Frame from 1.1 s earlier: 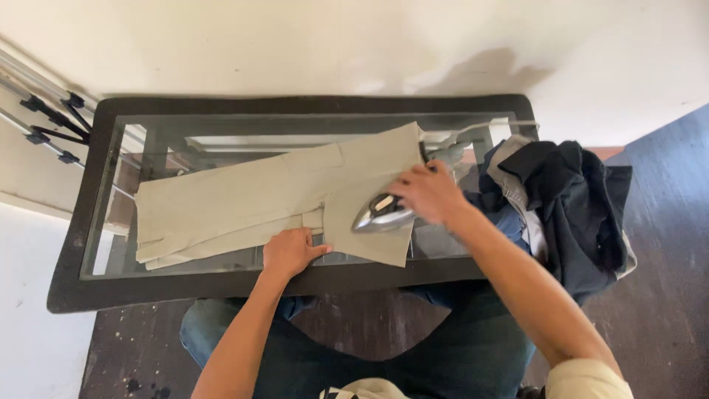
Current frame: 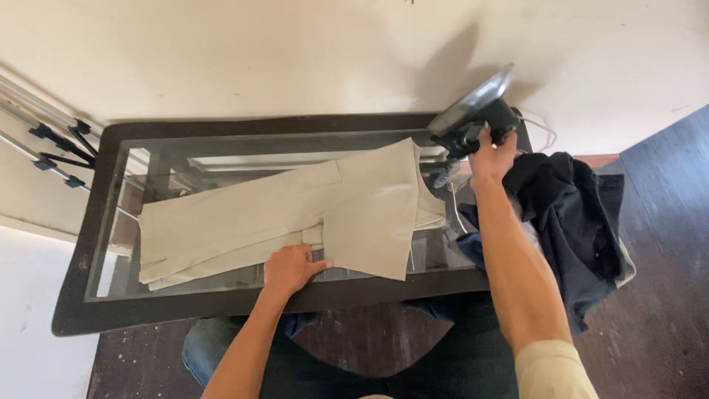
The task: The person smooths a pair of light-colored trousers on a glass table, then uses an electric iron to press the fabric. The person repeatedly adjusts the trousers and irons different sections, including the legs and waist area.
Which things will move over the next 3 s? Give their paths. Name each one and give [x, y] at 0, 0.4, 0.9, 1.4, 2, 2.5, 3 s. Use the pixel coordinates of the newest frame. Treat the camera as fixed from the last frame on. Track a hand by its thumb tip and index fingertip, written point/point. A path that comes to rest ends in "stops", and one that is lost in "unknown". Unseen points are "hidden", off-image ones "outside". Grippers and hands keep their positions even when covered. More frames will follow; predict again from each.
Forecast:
left hand: [330, 266]/[308, 268] [329, 266]/[307, 269] [330, 265]/[308, 269] [331, 264]/[308, 270] [395, 269]/[388, 248] [407, 283]/[399, 273] [396, 273]/[390, 287]
right hand: [486, 126]/[494, 132] [479, 136]/[494, 140] [474, 140]/[488, 137] [461, 153]/[496, 129] [396, 199]/[392, 194] [422, 195]/[412, 185] [425, 190]/[419, 181]

